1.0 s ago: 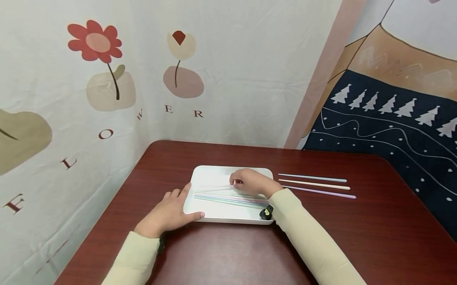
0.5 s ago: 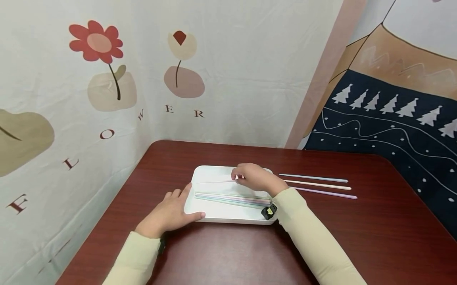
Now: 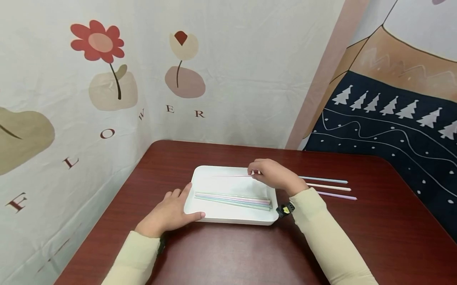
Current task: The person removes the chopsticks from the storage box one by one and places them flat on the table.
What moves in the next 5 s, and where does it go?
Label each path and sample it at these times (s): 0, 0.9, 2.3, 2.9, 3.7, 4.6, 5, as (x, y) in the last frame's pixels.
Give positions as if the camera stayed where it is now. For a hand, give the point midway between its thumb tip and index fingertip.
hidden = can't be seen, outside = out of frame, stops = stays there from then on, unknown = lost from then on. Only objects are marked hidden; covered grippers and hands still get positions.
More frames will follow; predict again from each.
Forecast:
pink chopstick: (251, 176) (300, 182) (320, 199) stops
right hand: (244, 178) (295, 183) (314, 200) (314, 198) (286, 187) (252, 186) (245, 186)

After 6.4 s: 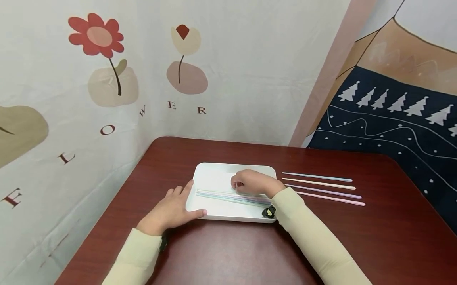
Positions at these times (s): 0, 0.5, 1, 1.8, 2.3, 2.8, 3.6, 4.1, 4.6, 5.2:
pale green chopstick: (236, 192) (235, 190) (235, 190) (236, 187) (237, 183) (243, 175) (271, 174) (298, 182) (323, 192) (327, 204)
right hand: (230, 191) (229, 191) (229, 191) (229, 188) (230, 184) (235, 177) (265, 177) (291, 183) (317, 197) (321, 206)

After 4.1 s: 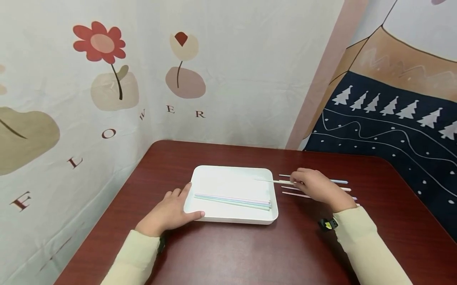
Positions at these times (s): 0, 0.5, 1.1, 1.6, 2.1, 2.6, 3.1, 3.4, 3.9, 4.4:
pale green chopstick: (293, 183) (318, 193) (322, 205) stops
right hand: (288, 185) (313, 198) (317, 206) (317, 207) (306, 197) (270, 186) (246, 186) (239, 186) (231, 188) (230, 194)

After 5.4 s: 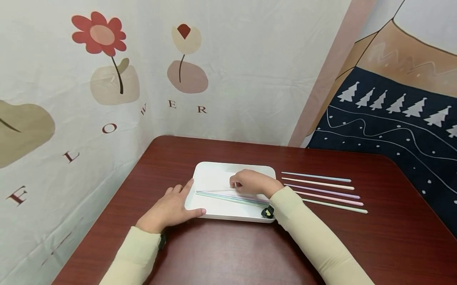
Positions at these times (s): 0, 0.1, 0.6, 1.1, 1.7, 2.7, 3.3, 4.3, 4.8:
cream chopstick: (236, 189) (235, 188) (238, 180) (254, 176) (285, 178) (324, 207) (329, 209) stops
right hand: (230, 189) (229, 188) (231, 181) (247, 178) (278, 181) (319, 208) (322, 212) (304, 200) (282, 193)

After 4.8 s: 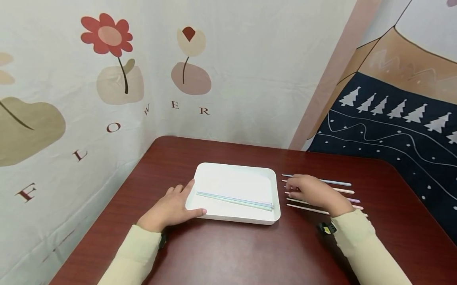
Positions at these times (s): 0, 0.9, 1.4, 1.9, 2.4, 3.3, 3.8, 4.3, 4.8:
lilac chopstick: (235, 197) (235, 197) (235, 197) (235, 197) (236, 196) (234, 193) (235, 187) (245, 179) (263, 180)
right hand: (283, 195) (243, 188) (235, 191) (230, 195) (230, 194) (228, 195) (228, 188) (239, 181) (257, 183)

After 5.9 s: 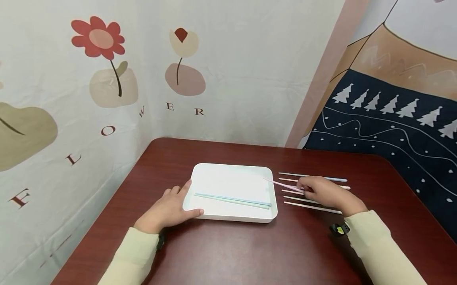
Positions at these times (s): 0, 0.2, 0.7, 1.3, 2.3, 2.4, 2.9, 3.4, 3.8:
lilac chopstick: (303, 191) (309, 195) (321, 207) (327, 216) stops
right hand: (296, 193) (301, 196) (313, 208) (320, 217) (300, 200) (293, 196) (258, 184) (235, 187) (227, 189)

